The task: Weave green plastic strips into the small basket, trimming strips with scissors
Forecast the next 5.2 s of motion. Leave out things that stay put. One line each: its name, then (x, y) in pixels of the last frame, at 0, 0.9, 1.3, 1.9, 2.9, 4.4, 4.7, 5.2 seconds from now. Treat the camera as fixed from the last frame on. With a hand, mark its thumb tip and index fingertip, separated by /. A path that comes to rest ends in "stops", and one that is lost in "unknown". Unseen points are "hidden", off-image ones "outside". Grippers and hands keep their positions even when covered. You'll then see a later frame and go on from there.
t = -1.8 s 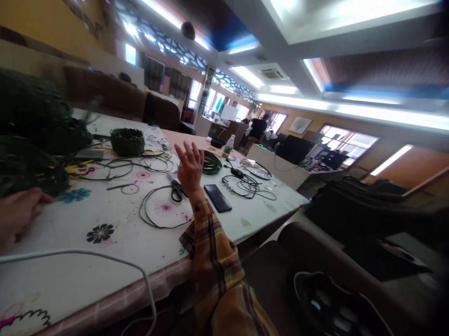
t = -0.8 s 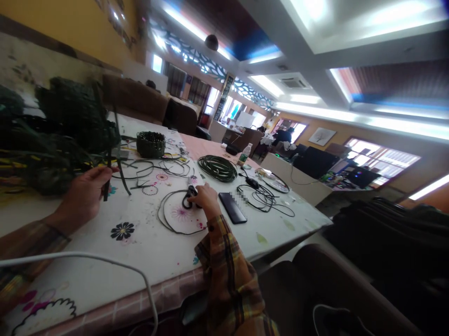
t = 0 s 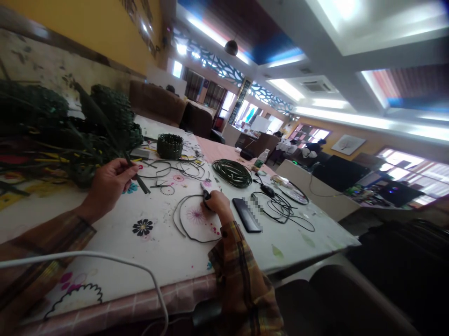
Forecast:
black-handled scissors: (206, 194) (151, 204) (152, 206) (151, 208) stops
long green plastic strip: (119, 147) (109, 144) (108, 142) (105, 140) (103, 143) (107, 148) (103, 145) (108, 149)
left hand: (141, 168)/(136, 169) (125, 158)/(117, 163) unknown
right hand: (203, 203)/(208, 198) (156, 215)/(149, 213) (153, 218)/(147, 212) (145, 223)/(147, 219) (142, 230)/(143, 223) (143, 228)/(146, 221) (144, 228)/(147, 220) (143, 229)/(148, 224)

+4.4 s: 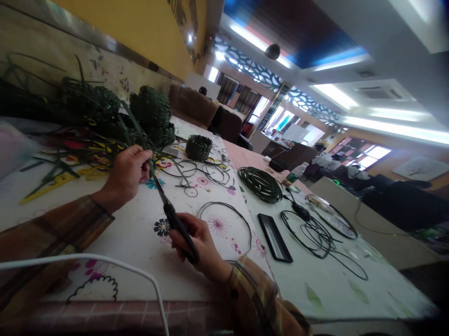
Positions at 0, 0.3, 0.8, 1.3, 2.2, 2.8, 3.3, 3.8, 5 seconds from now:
black-handled scissors: (173, 217) (173, 216) (175, 216) (176, 212) (176, 214) (176, 213) (172, 214) (175, 208) (177, 208)
long green plastic strip: (145, 143) (142, 139) (146, 144) (149, 149) (149, 151) (149, 151) (145, 155) (152, 156) (149, 157)
left hand: (152, 152)/(144, 158) (151, 149)/(141, 154) (155, 152)/(143, 158) (160, 155)/(149, 160) (158, 151)/(156, 162) (155, 151)/(153, 161) (148, 145)/(144, 153) (155, 148)/(149, 155) (152, 151)/(148, 159)
right hand: (166, 232)/(168, 223) (166, 231)/(169, 221) (166, 233)/(171, 227) (168, 229)/(173, 223) (170, 230)/(173, 225) (170, 229)/(171, 221) (170, 230)/(170, 221) (173, 227)/(175, 210) (179, 223)/(176, 217)

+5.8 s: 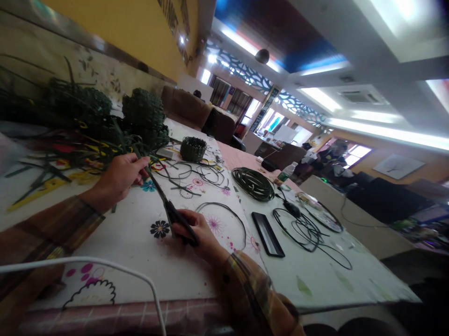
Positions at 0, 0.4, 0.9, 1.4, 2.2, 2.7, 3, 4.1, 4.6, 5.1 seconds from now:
black-handled scissors: (173, 213) (173, 214) (173, 211) (175, 210) (180, 207) (180, 208) (188, 207) (235, 183) (196, 204) (188, 209)
long green plastic strip: (144, 161) (145, 162) (147, 168) (143, 158) (144, 159) (147, 165) (152, 164) (243, 143) (167, 154) (156, 159)
left hand: (150, 158)/(144, 166) (153, 157)/(141, 166) (156, 163)/(143, 170) (138, 145)/(136, 152) (136, 150)/(135, 154) (147, 152)/(144, 160) (151, 150)/(150, 161) (192, 186)/(191, 182) (150, 124)/(155, 135) (146, 137)/(151, 149)
right hand: (170, 226)/(169, 219) (169, 227)/(168, 222) (169, 226)/(168, 218) (171, 228)/(178, 198) (177, 225)/(171, 208) (176, 223)/(173, 209) (184, 216)/(180, 212) (235, 187)/(229, 182) (194, 212)/(187, 211) (189, 217)/(185, 218)

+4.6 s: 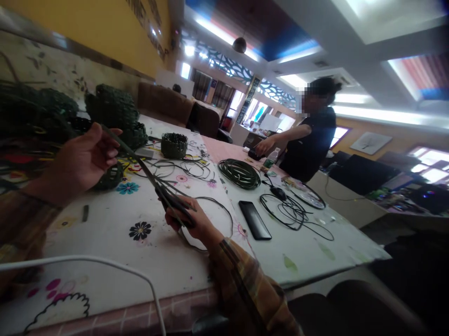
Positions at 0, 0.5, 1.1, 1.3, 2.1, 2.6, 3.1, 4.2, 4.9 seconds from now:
black-handled scissors: (170, 201) (163, 207) (160, 209) (161, 206) (161, 208) (158, 208) (156, 211) (157, 209) (159, 208)
long green plastic strip: (130, 151) (120, 159) (123, 165) (125, 161) (126, 167) (126, 166) (128, 170) (124, 165) (122, 166)
left hand: (103, 121)/(116, 133) (108, 136)/(115, 148) (121, 151)/(120, 161) (116, 149)/(119, 155) (127, 157)/(123, 162) (122, 153)/(123, 160) (126, 155)/(125, 163) (122, 153)/(118, 157) (122, 155)/(111, 158)
right hand: (167, 209)/(163, 209) (163, 215)/(162, 217) (159, 217)/(160, 219) (157, 216)/(164, 218) (156, 220)/(163, 218) (153, 220)/(163, 219) (151, 223)/(154, 220) (152, 222)/(160, 224) (154, 222)/(157, 219)

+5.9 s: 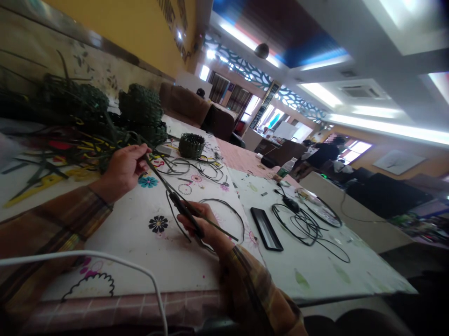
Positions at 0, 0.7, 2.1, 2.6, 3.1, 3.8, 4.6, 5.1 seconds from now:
left hand: (149, 148)/(144, 151) (151, 151)/(140, 157) (144, 144)/(136, 150) (144, 146)/(137, 152) (153, 154)/(147, 160) (154, 154)/(148, 160) (158, 158)/(150, 163) (151, 152)/(142, 156)
right hand: (176, 216)/(181, 218) (176, 221)/(173, 206) (176, 222)/(173, 206) (180, 219)/(173, 204) (178, 218)/(174, 204) (177, 216)/(180, 214) (175, 217)/(173, 203) (176, 218)/(173, 204)

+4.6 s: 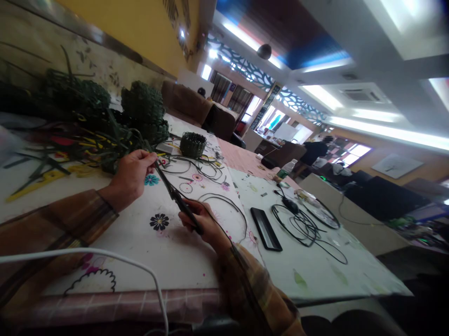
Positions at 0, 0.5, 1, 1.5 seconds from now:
left hand: (160, 155)/(152, 161) (154, 150)/(145, 153) unknown

